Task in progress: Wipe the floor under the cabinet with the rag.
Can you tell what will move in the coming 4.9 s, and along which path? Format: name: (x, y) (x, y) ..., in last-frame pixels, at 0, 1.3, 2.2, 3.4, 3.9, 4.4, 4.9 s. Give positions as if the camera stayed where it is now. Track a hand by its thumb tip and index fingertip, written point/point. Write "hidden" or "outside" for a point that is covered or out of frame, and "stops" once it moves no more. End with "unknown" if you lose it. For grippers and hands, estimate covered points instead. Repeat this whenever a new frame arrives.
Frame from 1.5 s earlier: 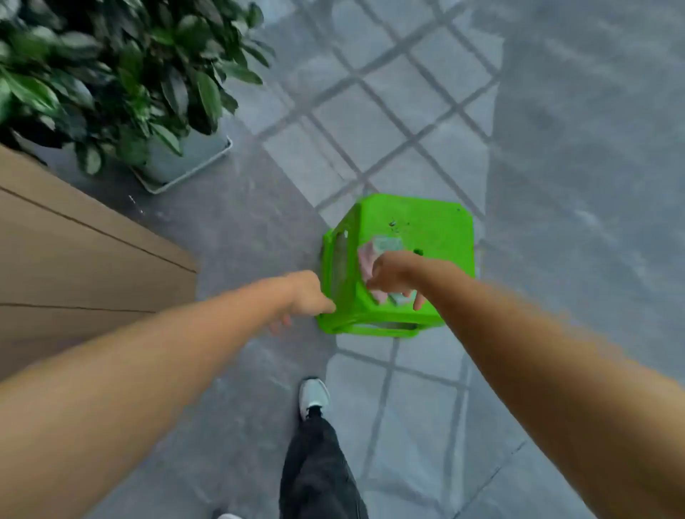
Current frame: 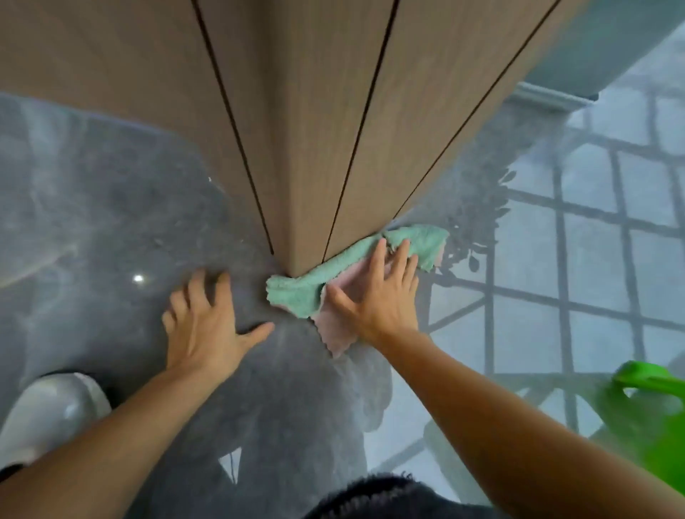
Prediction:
green and pink rag: (353, 280) (433, 221) (292, 334) (174, 207) (151, 177) (258, 296) (206, 232)
left hand: (271, 330)/(222, 282) (266, 374)/(183, 302) (259, 381)/(178, 303) (261, 375)/(176, 301) (265, 376)/(179, 302) (260, 374)/(174, 301) (263, 376)/(180, 301)
right hand: (330, 283)/(383, 240) (406, 235)/(427, 222) (304, 380)/(296, 329) (168, 210)/(196, 185) (109, 234)/(137, 180) (241, 365)/(264, 305) (216, 283)/(214, 246)

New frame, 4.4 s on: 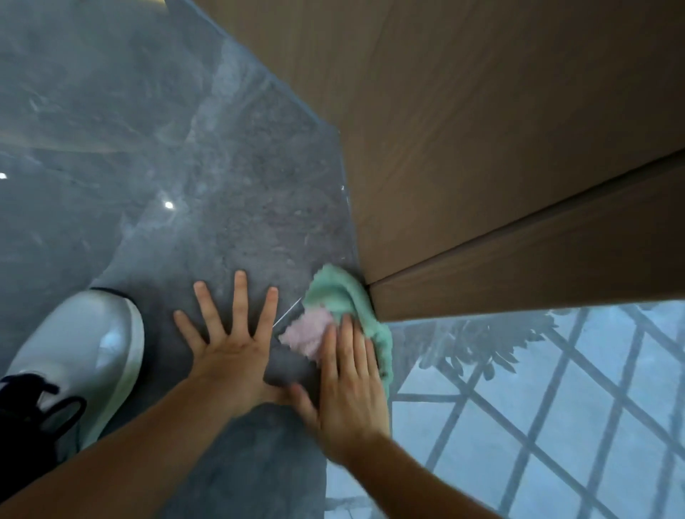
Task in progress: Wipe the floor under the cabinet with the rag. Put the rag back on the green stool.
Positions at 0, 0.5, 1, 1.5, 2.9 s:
green and pink rag: (337, 319) (323, 236) (535, 368) (332, 352) outside
left hand: (311, 400)/(266, 283) (310, 402)/(270, 286) (314, 403)/(269, 287) (289, 390)/(268, 310) outside
right hand: (294, 379)/(333, 328) (306, 286)/(320, 250) (497, 349)/(513, 336) (286, 390)/(281, 382) outside

